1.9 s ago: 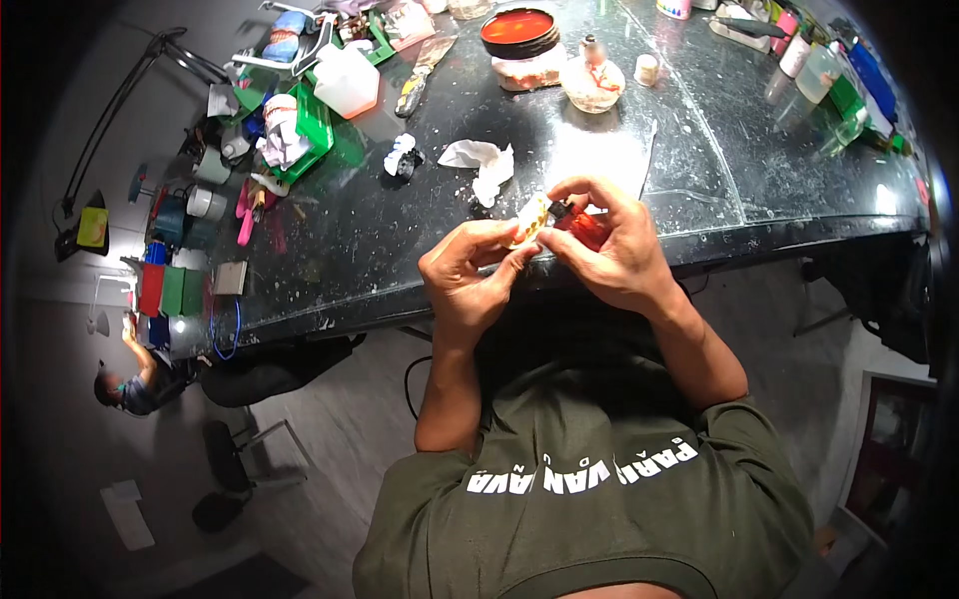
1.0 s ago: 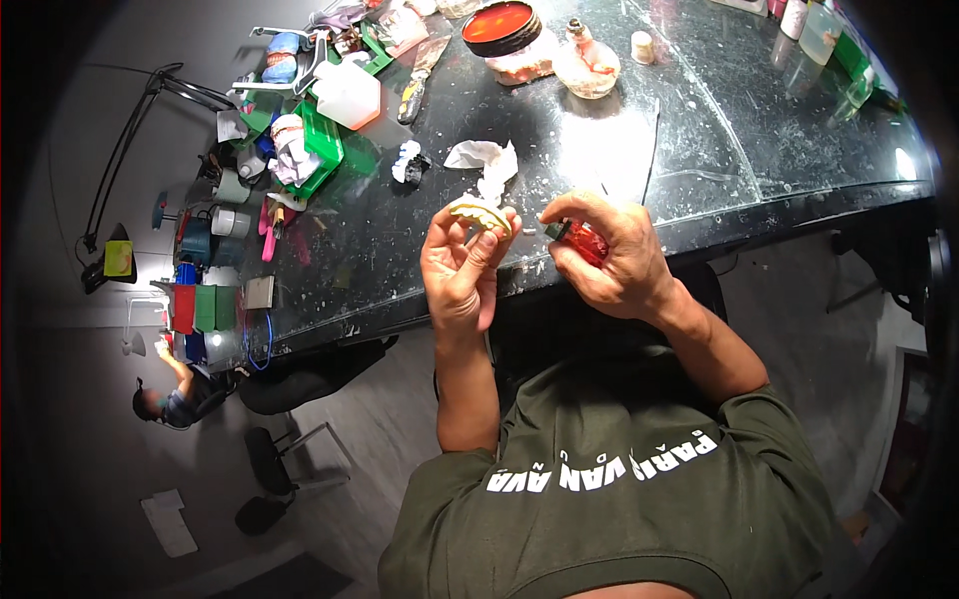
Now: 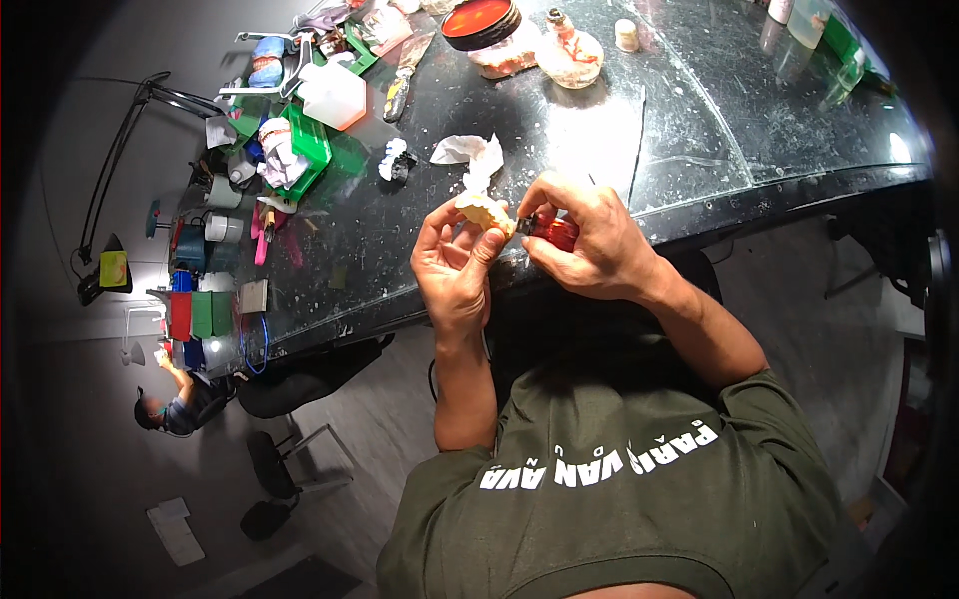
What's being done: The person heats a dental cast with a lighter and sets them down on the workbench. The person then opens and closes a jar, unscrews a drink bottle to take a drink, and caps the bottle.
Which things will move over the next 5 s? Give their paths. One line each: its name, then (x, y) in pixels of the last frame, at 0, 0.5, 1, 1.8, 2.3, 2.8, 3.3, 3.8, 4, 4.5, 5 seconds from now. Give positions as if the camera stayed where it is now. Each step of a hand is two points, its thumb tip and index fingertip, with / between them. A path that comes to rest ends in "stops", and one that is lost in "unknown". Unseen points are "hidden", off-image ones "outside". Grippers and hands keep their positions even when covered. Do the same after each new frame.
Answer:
yellow dental cast: (485, 213) (476, 211) (487, 208) (501, 215) (495, 221) (503, 224) (502, 221) (498, 221) (481, 217) (494, 220) (502, 221)
red lighter: (551, 231) (557, 225) (561, 225) (561, 229) (563, 229) (561, 221) (563, 224) (562, 217) (564, 215) (563, 224) (561, 228)
left hand: (498, 228)/(466, 190) (485, 226)/(458, 192) (501, 233)/(465, 173) (520, 248)/(485, 180) (527, 228)/(464, 204) (526, 230)/(480, 213) (527, 230)/(477, 203) (525, 228)/(465, 205) (520, 228)/(440, 195) (522, 238)/(460, 188) (520, 239)/(476, 191)
right hand: (534, 235)/(535, 211) (542, 235)/(525, 211) (543, 230)/(531, 205) (545, 238)/(542, 213) (540, 232)/(537, 210) (546, 225)/(542, 204) (546, 229)/(540, 207) (547, 216)/(538, 186) (551, 217)/(536, 189) (545, 233)/(536, 205) (546, 232)/(538, 206)

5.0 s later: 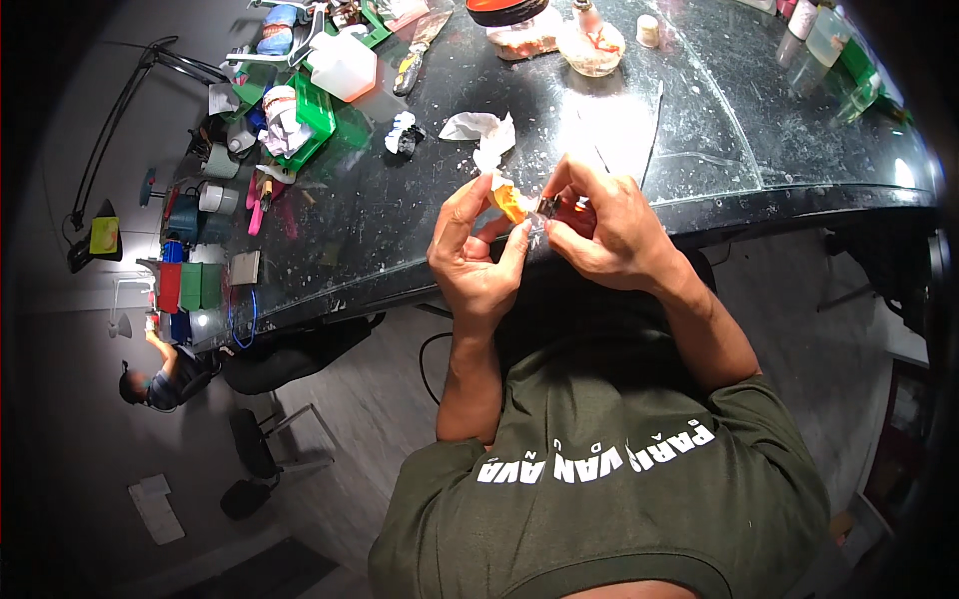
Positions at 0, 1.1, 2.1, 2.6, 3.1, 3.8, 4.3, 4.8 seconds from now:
yellow dental cast: (509, 201) (505, 195) (509, 198) (510, 202) (516, 203) (523, 204) (537, 196) (531, 197)
red lighter: (571, 211) (576, 212) (571, 209) (586, 194) (580, 200) (586, 209) (603, 193) (606, 181)
left hand: (526, 220)/(486, 168) (526, 218)/(480, 159) (518, 227)/(489, 156) (533, 225)/(483, 168) (538, 228)/(489, 167) (547, 230)/(502, 171) (555, 225)/(514, 162) (551, 219)/(515, 156)
right hand: (555, 215)/(549, 187) (556, 219)/(551, 190) (560, 219)/(552, 190) (562, 202)/(558, 171) (559, 210)/(554, 173) (562, 216)/(555, 181) (577, 194)/(577, 160) (572, 180)/(566, 134)

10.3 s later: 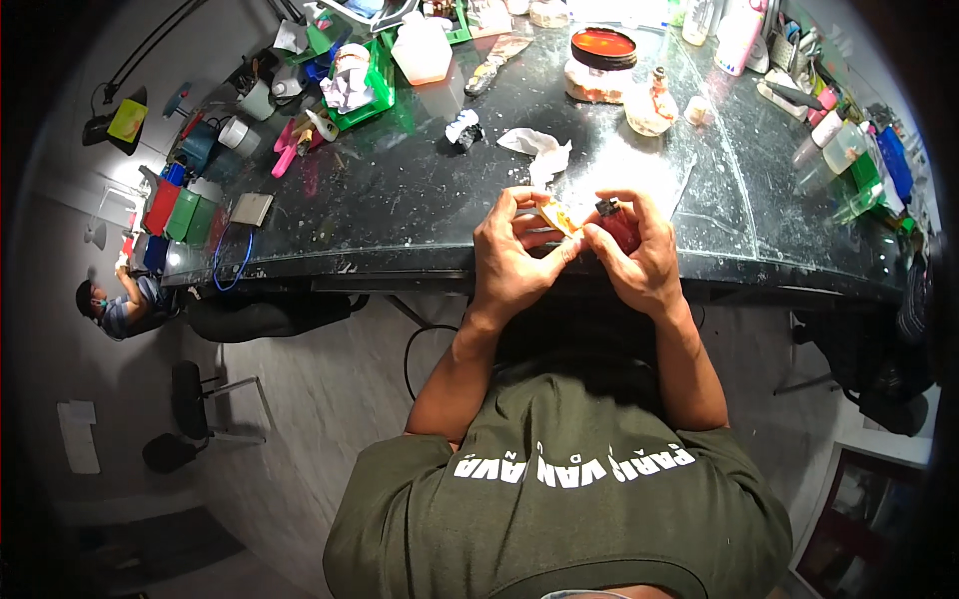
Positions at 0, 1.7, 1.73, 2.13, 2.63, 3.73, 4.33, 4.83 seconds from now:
left hand: (580, 236)/(549, 195) (570, 239)/(543, 189) (570, 240)/(543, 190) (566, 246)/(538, 192) (567, 247)/(545, 193) (566, 246)/(541, 198) (577, 249)/(550, 199) (561, 226)/(542, 185)

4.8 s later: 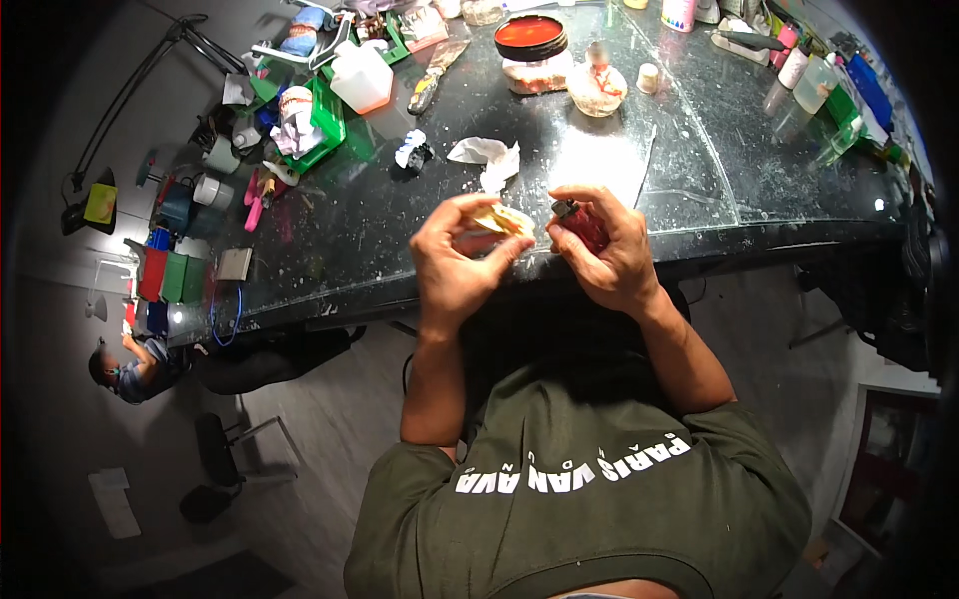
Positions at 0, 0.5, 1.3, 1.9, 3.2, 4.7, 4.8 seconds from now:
yellow dental cast: (505, 223) (479, 170) (447, 110) stops
left hand: (525, 230)/(498, 191) (462, 115)/(442, 109) (445, 129)/(423, 97) (591, 490)/(582, 449) (571, 437)/(597, 378) (470, 452)/(532, 418) (540, 436)/(537, 386)
right hand: (560, 224)/(557, 191) (545, 235)/(542, 199) (539, 226)/(525, 186) (566, 414)/(543, 385) (600, 427)/(554, 344) (608, 401)/(580, 332) (657, 337)/(644, 285)

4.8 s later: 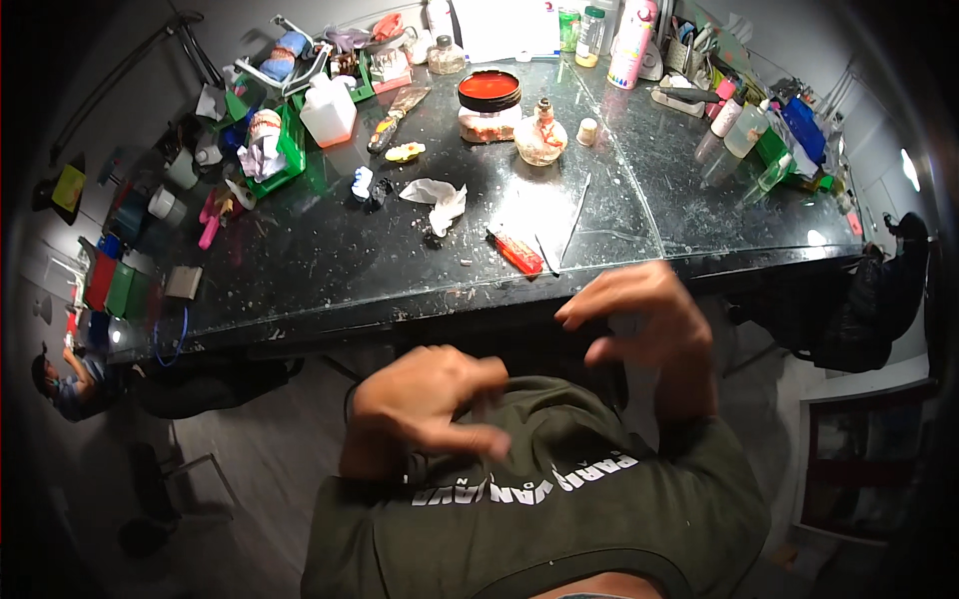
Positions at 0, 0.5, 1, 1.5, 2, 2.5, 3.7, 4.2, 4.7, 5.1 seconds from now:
clear drink bottle: (589, 40) (589, 40) (582, 27) (575, 42) (570, 343) (562, 402) (686, 487) hidden hidden hidden
green bottle cap: (595, 13) (595, 13) (587, 7) (576, 9) (538, 312) (531, 387) (393, 274) (390, 287) (396, 287) (381, 300)
left hand: (480, 450)/(472, 407) (471, 281)/(448, 288) (466, 281)/(442, 290) (460, 281)/(442, 287) (550, 335)/(557, 269) (508, 415)/(544, 359) (378, 235)/(399, 261) (390, 246)/(405, 267) (396, 244)/(410, 264) (389, 250)/(405, 271)
right hand: (583, 352)/(567, 306) (563, 67)/(580, 52) (569, 31)/(614, 28) (570, 40)/(596, 24) (600, 362)/(535, 306) (571, 391)/(504, 391) (561, 443)/(590, 376) (520, 541)/outside unknown

